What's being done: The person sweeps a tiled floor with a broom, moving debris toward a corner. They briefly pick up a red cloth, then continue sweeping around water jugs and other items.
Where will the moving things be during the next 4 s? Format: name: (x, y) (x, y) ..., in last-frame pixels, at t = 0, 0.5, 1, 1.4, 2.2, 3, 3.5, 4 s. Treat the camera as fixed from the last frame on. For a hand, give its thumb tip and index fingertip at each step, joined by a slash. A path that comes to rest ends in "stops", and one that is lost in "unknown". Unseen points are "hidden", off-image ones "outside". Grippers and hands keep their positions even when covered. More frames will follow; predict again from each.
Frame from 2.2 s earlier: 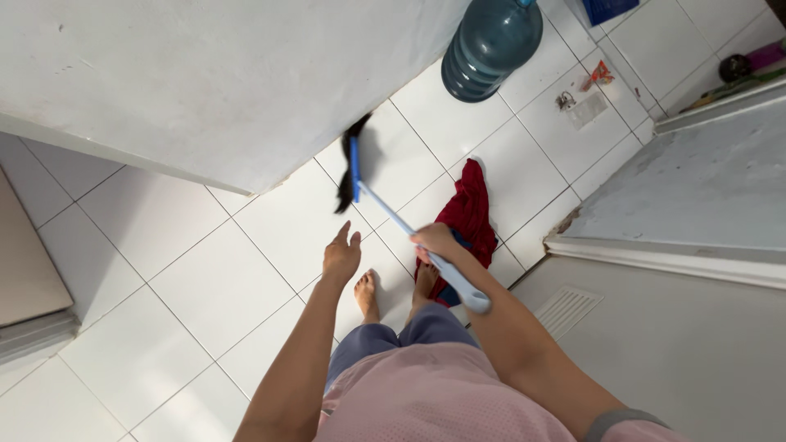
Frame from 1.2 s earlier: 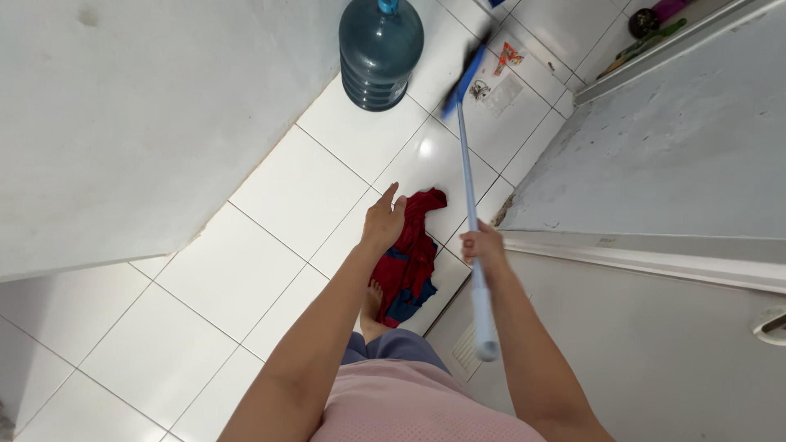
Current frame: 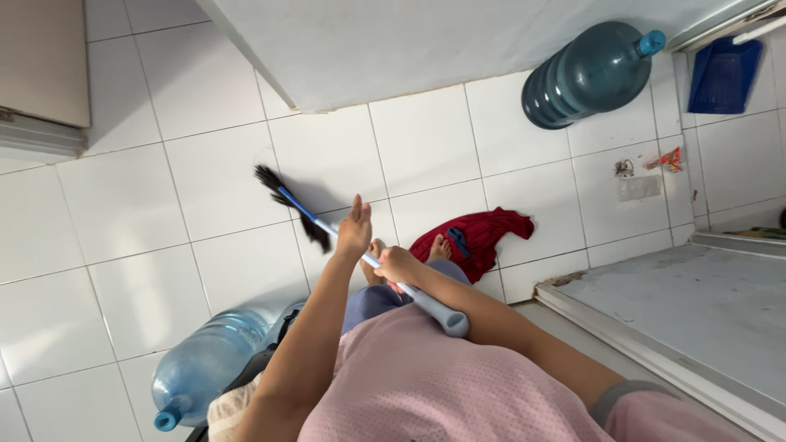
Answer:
blue broom with black bristles: (344, 241) (532, 216) (441, 226) (388, 223) (560, 200) (523, 145) (582, 212) (545, 200)
left hand: (368, 204)/(358, 196) (490, 198)/(476, 189) (423, 174)/(409, 169) (391, 174)/(377, 169) (540, 154)/(522, 147) (526, 105)/(512, 97) (577, 156)/(566, 148) (601, 170)/(588, 162)
right hand: (379, 270)/(384, 267) (551, 257)/(554, 254) (475, 257)/(476, 248) (401, 238)/(403, 237) (583, 242)/(578, 245) (526, 177)/(518, 188) (571, 232)/(563, 239) (540, 226)/(533, 230)

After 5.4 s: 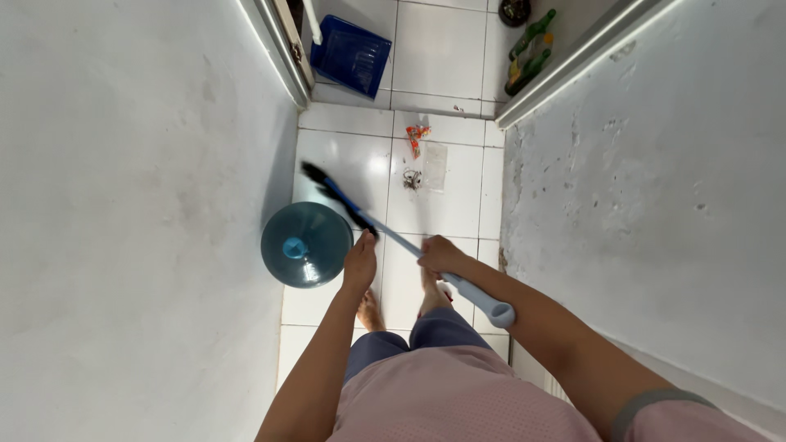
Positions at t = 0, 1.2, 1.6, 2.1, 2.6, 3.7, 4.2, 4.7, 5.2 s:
blue broom with black bristles: (395, 237) (442, 171) (404, 174) (409, 184) (464, 218) (489, 261) (468, 258) (494, 323) (442, 263)
left hand: (371, 233)/(369, 229) (415, 172)/(409, 172) (385, 165)/(383, 165) (383, 166)/(383, 166) (445, 176)/(443, 179) (475, 230)/(471, 229) (462, 251)/(458, 249) (479, 287)/(475, 282) (425, 239)/(424, 237)
right hand: (423, 261)/(427, 256) (471, 188)/(474, 189) (429, 191)/(432, 197) (427, 215)/(429, 219) (479, 268)/(482, 268) (469, 308)/(475, 301) (447, 309)/(450, 301) (469, 360)/(473, 357) (421, 302)/(419, 299)

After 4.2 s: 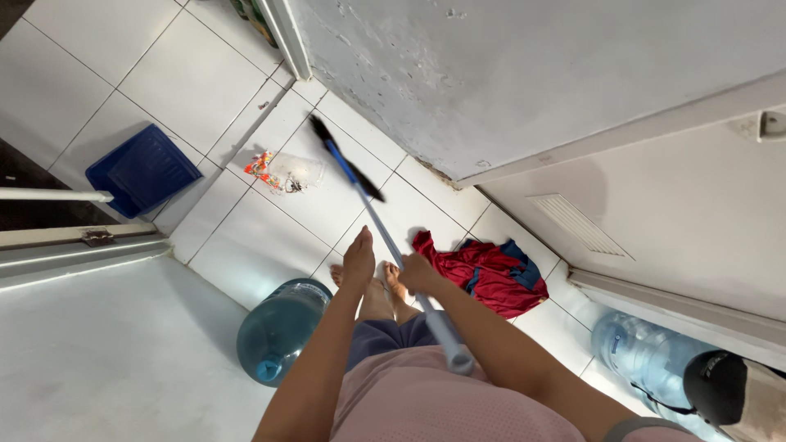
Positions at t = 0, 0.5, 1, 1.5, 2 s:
blue broom with black bristles: (379, 226) (453, 239) (367, 254) (363, 168) (364, 185)
left hand: (367, 233)/(367, 228) (407, 240)/(406, 233) (330, 261)/(333, 254) (304, 239)/(308, 234) (305, 190)/(308, 187)
right hand: (407, 278)/(406, 267) (465, 286)/(466, 278) (385, 299)/(383, 295) (377, 209)/(383, 211) (406, 212)/(401, 201)

